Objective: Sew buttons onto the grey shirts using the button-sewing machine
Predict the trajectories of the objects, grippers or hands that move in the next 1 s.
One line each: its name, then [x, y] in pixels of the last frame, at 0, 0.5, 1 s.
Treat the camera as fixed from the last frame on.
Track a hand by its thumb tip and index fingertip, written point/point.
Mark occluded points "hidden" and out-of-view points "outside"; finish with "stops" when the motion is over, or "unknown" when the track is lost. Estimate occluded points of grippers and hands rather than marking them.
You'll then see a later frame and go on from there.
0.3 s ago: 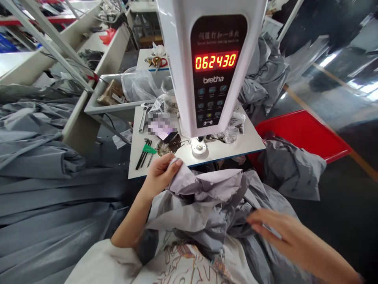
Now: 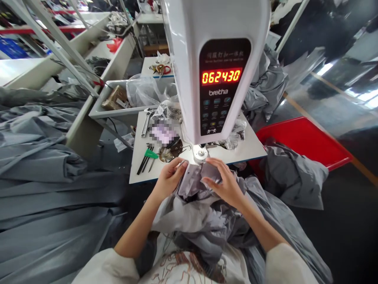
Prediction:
grey shirt: [204, 207] [203, 196] [205, 194]
left hand: [188, 164]/[187, 171] [195, 155]/[197, 164] [192, 152]/[186, 160]
right hand: [203, 178]/[205, 159] [204, 163]/[204, 167] [206, 150]/[210, 157]

